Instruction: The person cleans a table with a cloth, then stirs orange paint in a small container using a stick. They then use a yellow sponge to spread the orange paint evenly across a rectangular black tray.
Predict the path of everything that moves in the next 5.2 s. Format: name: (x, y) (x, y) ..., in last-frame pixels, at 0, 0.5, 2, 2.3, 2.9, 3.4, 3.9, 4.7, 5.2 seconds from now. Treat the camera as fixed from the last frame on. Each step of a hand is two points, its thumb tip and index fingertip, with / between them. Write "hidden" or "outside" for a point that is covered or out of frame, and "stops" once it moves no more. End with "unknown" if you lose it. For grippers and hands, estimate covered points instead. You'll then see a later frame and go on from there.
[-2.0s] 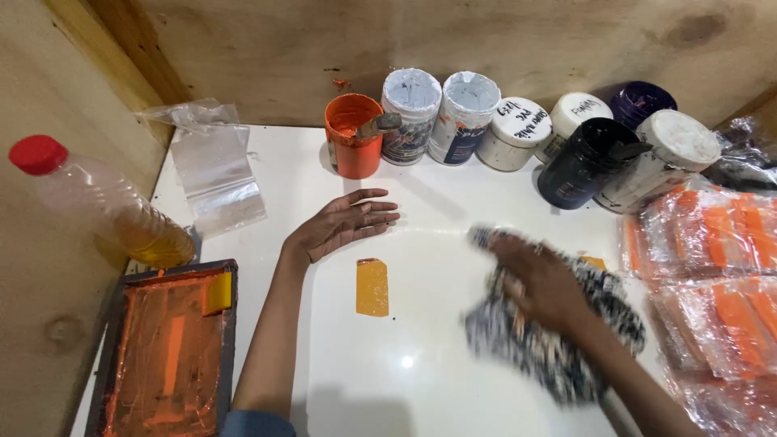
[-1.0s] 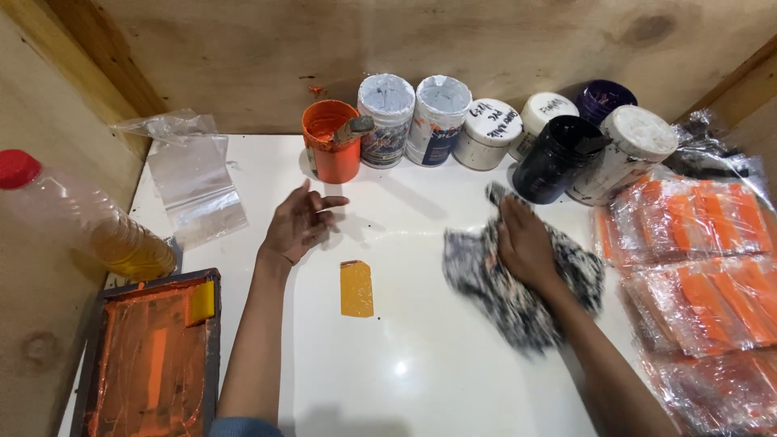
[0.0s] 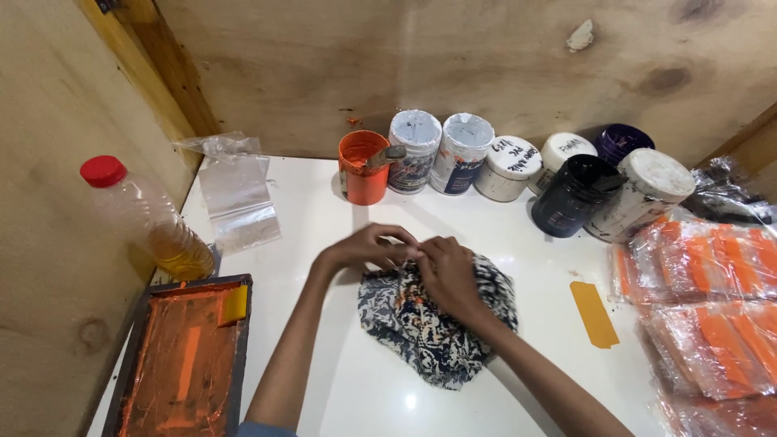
black and white patterned cloth: (437, 313) (448, 313) (303, 162) (304, 180) (302, 189) stops
clear plastic sleeve strip: hidden hidden hidden hidden hidden hidden (239, 223) (204, 234) (238, 242)
left hand: (415, 253)/(417, 247) (455, 330)/(456, 273) (358, 266)/(330, 251) (348, 271)/(329, 251) (288, 264)/(289, 271) (245, 224)/(248, 212) (256, 214)/(259, 211) (244, 203)/(255, 206) (242, 198)/(254, 203)
right hand: (420, 258)/(417, 257) (472, 315)/(472, 296) (298, 180)/(273, 160) (285, 209)/(283, 189) (270, 236)/(268, 235) (271, 220)/(273, 221) (264, 208)/(264, 213) (272, 214)/(275, 221) (361, 204)/(366, 224)

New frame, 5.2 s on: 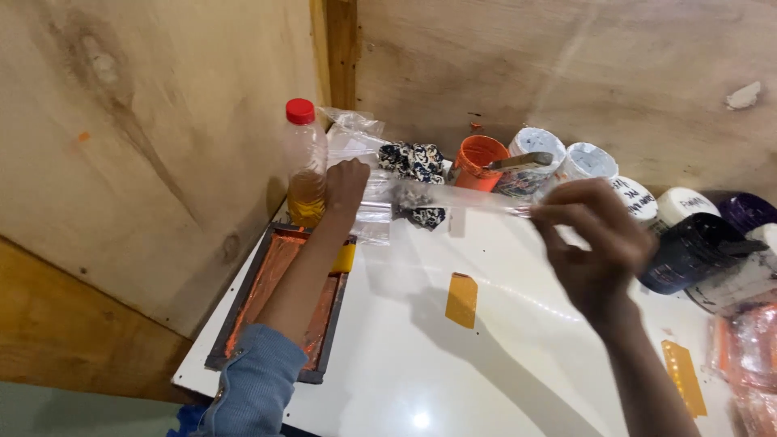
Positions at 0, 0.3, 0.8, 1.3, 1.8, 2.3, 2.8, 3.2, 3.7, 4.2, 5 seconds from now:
clear plastic sleeve strip: (449, 198) (549, 177) (740, 252) (776, 265) (559, 320) (551, 321) (556, 329) (556, 326) (548, 329) stops
orange paint jar: (478, 165) (478, 165) (478, 165) (478, 165) (478, 165) (478, 165) (478, 165) (478, 165) (477, 174) (483, 180) (485, 277)
putty knife with wooden handle: (514, 163) (514, 163) (514, 163) (514, 163) (514, 163) (514, 163) (514, 163) (514, 163) (514, 163) (511, 195) (541, 303)
left hand: (351, 174)/(359, 181) (351, 178)/(358, 181) (362, 194)/(354, 182) (556, 301)/(552, 295) (492, 290)/(488, 272) (492, 298)/(487, 287) (553, 329)/(548, 294) (518, 304)/(502, 268) (500, 214)/(446, 169) (493, 214)/(458, 159) (482, 305)/(483, 249)
right hand: (526, 199)/(530, 218) (712, 200)/(738, 200) outside outside (676, 352)/(678, 336) (663, 366)/(645, 338) (582, 347)/(579, 313) (621, 348)/(632, 323) (541, 228)/(543, 182) (533, 214)/(518, 208) (594, 358)/(588, 334)

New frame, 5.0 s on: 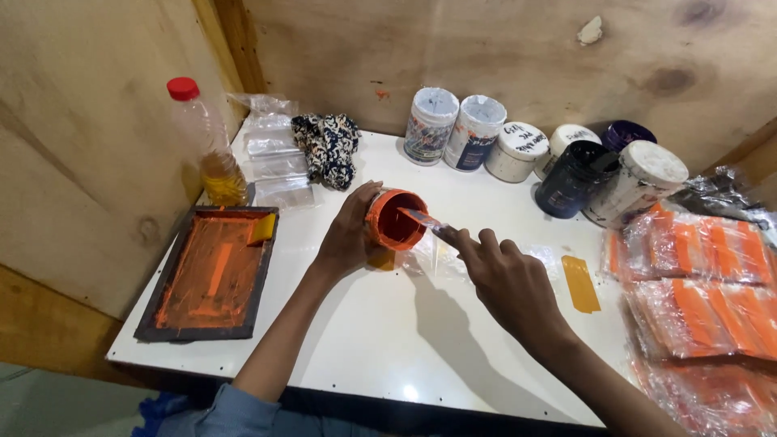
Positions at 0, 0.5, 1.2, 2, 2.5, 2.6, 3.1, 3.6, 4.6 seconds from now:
putty knife with wooden handle: (437, 227) (448, 242) (442, 250) (425, 218) (424, 230) (428, 237) (442, 253) (428, 240) (417, 220)
right hand: (476, 261)/(467, 240) (476, 269)/(475, 261) (469, 254)/(485, 284) (451, 239)/(446, 224) (446, 253)/(448, 248) (450, 259)/(456, 259) (467, 258)/(476, 294) (452, 258)/(438, 252) (448, 240)/(432, 212)

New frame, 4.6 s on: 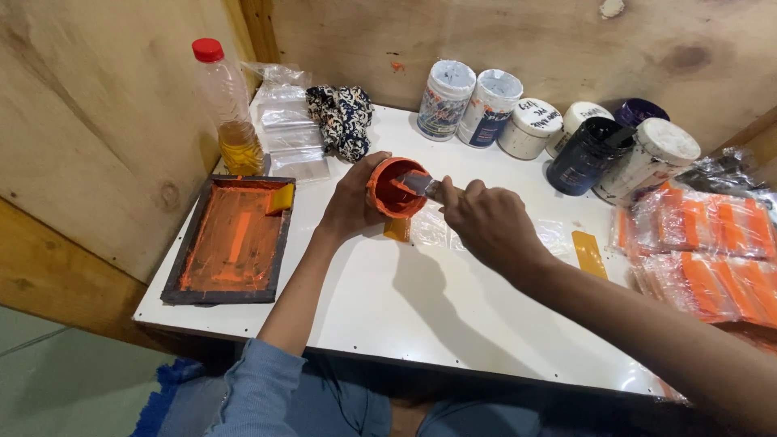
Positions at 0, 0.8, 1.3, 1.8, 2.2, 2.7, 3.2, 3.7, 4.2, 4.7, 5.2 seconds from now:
black and white patterned cloth: (341, 121) (341, 121) (341, 121) (344, 117) (346, 114) (345, 114) (343, 104) stops
orange paint jar: (397, 188) (404, 191) (393, 171) (395, 158) (395, 158) (395, 158) (395, 158) (406, 160) (406, 166) (404, 171) (400, 168)
putty knife with wooden handle: (432, 189) (458, 204) (439, 177) (422, 149) (421, 147) (419, 146) (423, 147) (437, 177) (442, 167) (448, 167) (449, 157)
left hand: (404, 212)/(392, 158) (407, 212)/(394, 160) (402, 207)/(370, 142) (358, 119)/(325, 103) (344, 112)/(342, 105) (346, 117)/(346, 82) (362, 152)/(329, 80) (412, 196)/(376, 124) (410, 194)/(395, 135) stops
right hand: (465, 207)/(450, 179) (479, 192)/(498, 227) (476, 182)/(453, 160) (453, 145)/(449, 141) (451, 150)/(444, 145) (452, 151)/(442, 143) (451, 154)/(444, 143) (477, 205)/(460, 180) (490, 195)/(467, 171) (491, 198)/(484, 178) (477, 167)/(486, 179)

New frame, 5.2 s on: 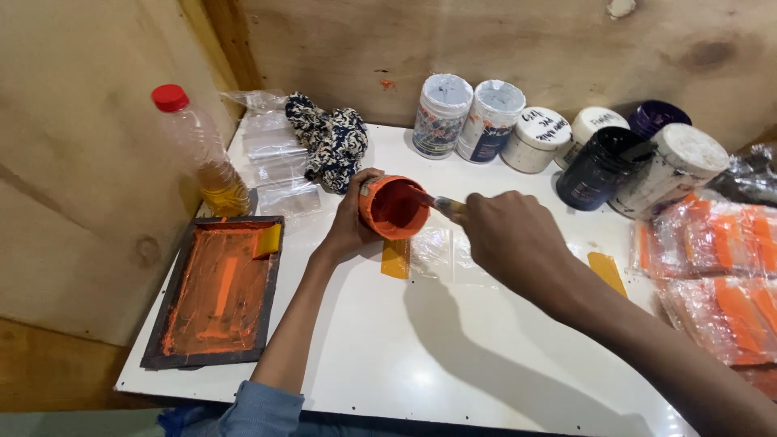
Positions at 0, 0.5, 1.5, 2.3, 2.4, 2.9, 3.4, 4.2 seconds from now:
orange paint jar: (392, 206) (392, 209) (391, 209) (398, 210) (397, 208) (377, 194) (382, 193) (392, 204)
putty knife with wooden handle: (442, 205) (431, 227) (437, 222) (445, 236) (447, 239) (431, 221) (413, 214) (442, 215)
left hand: (404, 237)/(382, 177) (404, 235)/(383, 177) (404, 234)/(383, 177) (405, 234)/(382, 177) (403, 234)/(380, 177) (398, 223)/(355, 167) (399, 230)/(365, 169) (400, 235)/(370, 177)
right hand: (473, 217)/(485, 227) (455, 258)/(446, 228) (476, 243)/(459, 221) (480, 248)/(474, 246) (478, 243)/(477, 255) (493, 250)/(470, 222) (453, 237)/(436, 217) (473, 221)/(467, 216)

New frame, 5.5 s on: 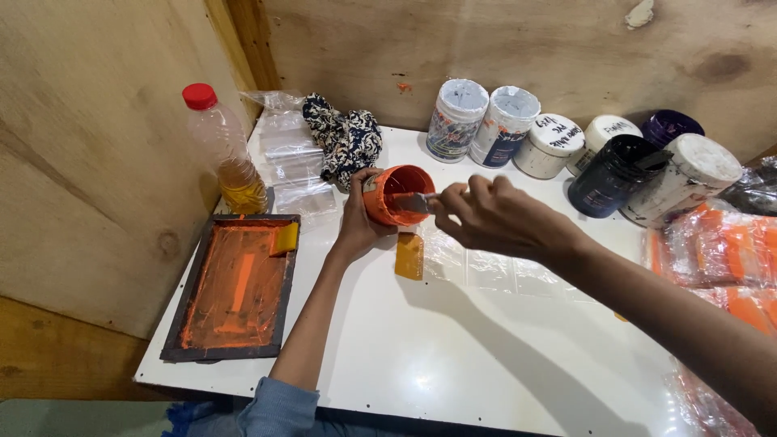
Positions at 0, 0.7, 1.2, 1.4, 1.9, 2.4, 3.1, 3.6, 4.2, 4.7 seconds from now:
orange paint jar: (398, 195) (406, 202) (403, 186) (408, 184) (400, 153) (408, 118) stops
putty knife with wooden handle: (429, 203) (461, 215) (460, 166) (450, 134) (434, 106) (435, 96) stops
left hand: (403, 230)/(380, 173) (414, 233)/(387, 173) (414, 222)/(370, 183) (423, 218)/(373, 182) (424, 214)/(368, 169) (375, 169)/(332, 144) (373, 168)/(371, 152) (400, 192)/(397, 163) (207, 265)/(191, 260) (190, 279)/(199, 275)
right hand: (467, 210)/(451, 207) (486, 211)/(495, 229) (465, 146)/(468, 140) (443, 135)/(464, 109) (435, 96)/(454, 75) (429, 103)/(440, 84) (327, 189)/(314, 183) (332, 168)/(317, 148) (297, 272)/(318, 245) (284, 281)/(298, 243)

